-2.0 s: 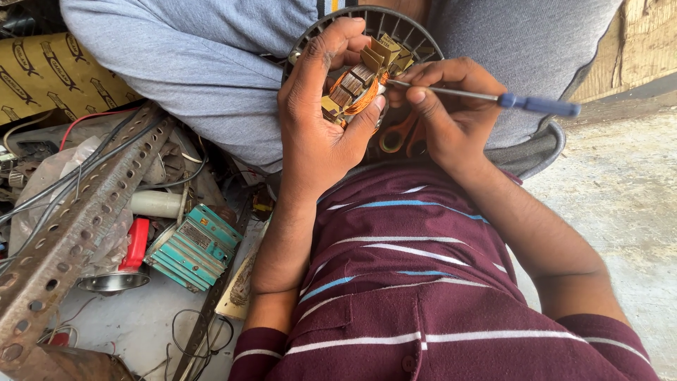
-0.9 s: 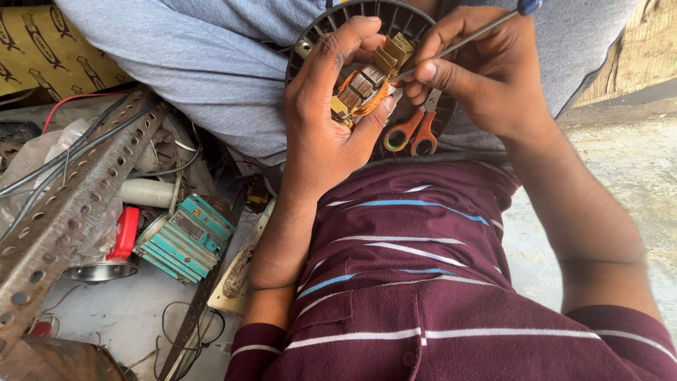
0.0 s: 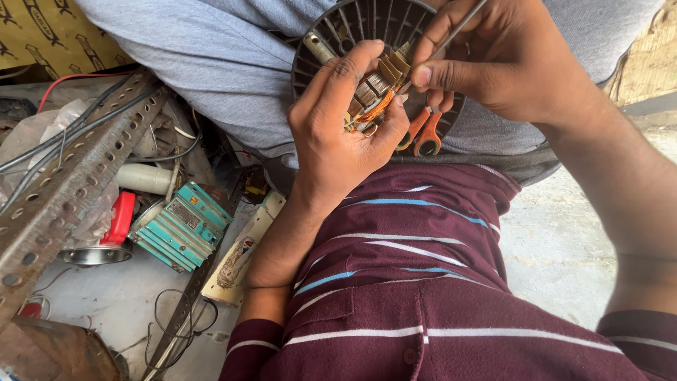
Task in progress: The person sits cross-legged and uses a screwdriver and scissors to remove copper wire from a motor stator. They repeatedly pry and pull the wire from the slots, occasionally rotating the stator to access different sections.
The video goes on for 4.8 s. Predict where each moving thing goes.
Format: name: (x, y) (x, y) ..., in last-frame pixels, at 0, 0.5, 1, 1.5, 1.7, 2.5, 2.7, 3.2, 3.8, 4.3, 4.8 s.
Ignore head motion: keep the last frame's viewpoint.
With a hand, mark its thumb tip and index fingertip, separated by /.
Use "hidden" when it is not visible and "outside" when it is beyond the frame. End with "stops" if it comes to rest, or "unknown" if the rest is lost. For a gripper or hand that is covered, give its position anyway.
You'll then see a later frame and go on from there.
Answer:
motor stator with copper windings: (374, 93) (364, 100) (363, 94) (367, 93) (383, 77) (388, 69) (387, 68) (388, 73) (388, 78) (382, 82) (368, 98)
blue-handled screwdriver: (469, 17) (480, 35) (503, 62) (478, 119) (460, 171) (450, 157) (446, 155) (445, 160) (464, 161) (507, 121) (507, 122)
left hand: (394, 95)/(375, 41) (378, 106)/(366, 45) (378, 104)/(363, 39) (382, 101)/(366, 34) (393, 88)/(378, 27) (402, 80)/(387, 15) (401, 79)/(388, 15) (400, 82)/(391, 12) (399, 89)/(390, 23) (398, 94)/(380, 30) (390, 104)/(356, 55)
right hand: (419, 76)/(419, 66) (419, 85)/(422, 80) (415, 92)/(418, 85) (421, 97)/(426, 96) (425, 107)/(424, 103) (411, 100)/(421, 90) (413, 92)/(416, 88) (411, 100)/(416, 93) (422, 87)/(422, 89) (423, 83)/(431, 82) (416, 96)/(431, 94)

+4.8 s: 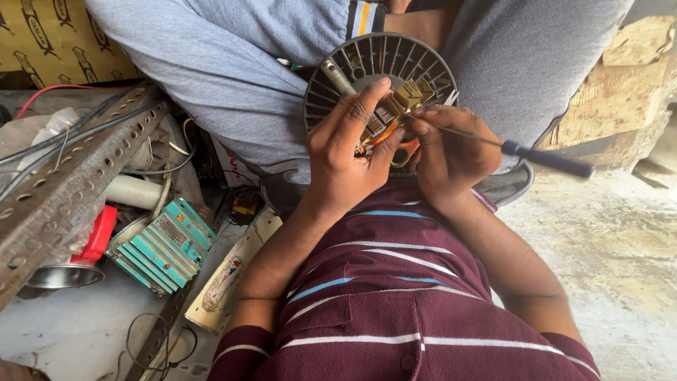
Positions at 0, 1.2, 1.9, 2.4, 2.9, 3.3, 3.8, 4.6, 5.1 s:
motor stator with copper windings: (385, 114) (357, 137) (366, 127) (363, 129) (364, 129) (367, 129) (372, 127) stops
blue-handled screwdriver: (495, 144) (517, 89) (476, 98) (465, 107) (462, 113) (465, 119) (449, 123) (400, 111) (441, 104)
left hand: (401, 123)/(383, 77) (395, 162)/(398, 164) (391, 182)/(393, 185) (392, 181)/(394, 178) (394, 181)/(392, 179) (397, 184)/(393, 180) (402, 183)/(398, 179) stops
right hand: (419, 119)/(432, 118) (480, 110)/(465, 113) (421, 135)/(425, 136) (413, 138)/(416, 138) (408, 144)/(413, 141) (408, 146)/(411, 143) (405, 150)/(409, 141) (399, 153)/(398, 140) (408, 146)/(410, 140)

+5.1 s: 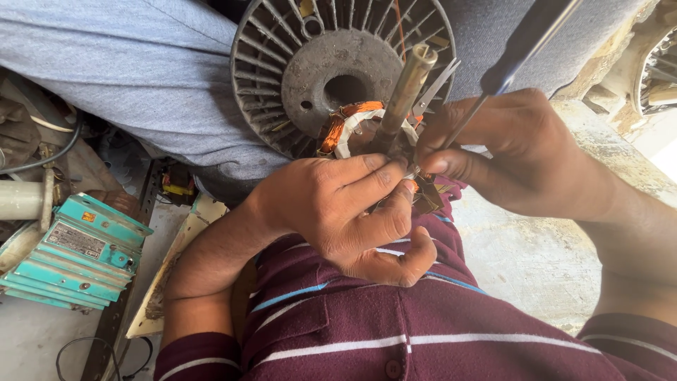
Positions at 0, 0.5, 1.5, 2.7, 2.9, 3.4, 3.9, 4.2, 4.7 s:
motor stator with copper windings: (379, 147) (388, 148) (435, 172) (494, 187) (493, 186) (484, 189) (480, 182) stops
blue-handled screwdriver: (476, 107) (424, 120) hidden (536, 227) (509, 240) (496, 253) (527, 238) (537, 237) (506, 243)
left hand: (423, 227)/(420, 232) (431, 218)/(431, 231) (445, 184)/(412, 176) (484, 192)/(570, 159) (475, 189)/(568, 162) (467, 195)/(544, 168) (466, 184)/(544, 155) (458, 179)/(542, 148) (468, 179)/(549, 146)
right hand: (425, 171)/(425, 156) (420, 179)/(422, 161) (614, 121)/(578, 124) (495, 170)/(516, 180) (492, 177)/(501, 185) (479, 187)/(495, 199) (497, 178)/(519, 189) (504, 177)/(529, 192) (485, 177)/(503, 194)

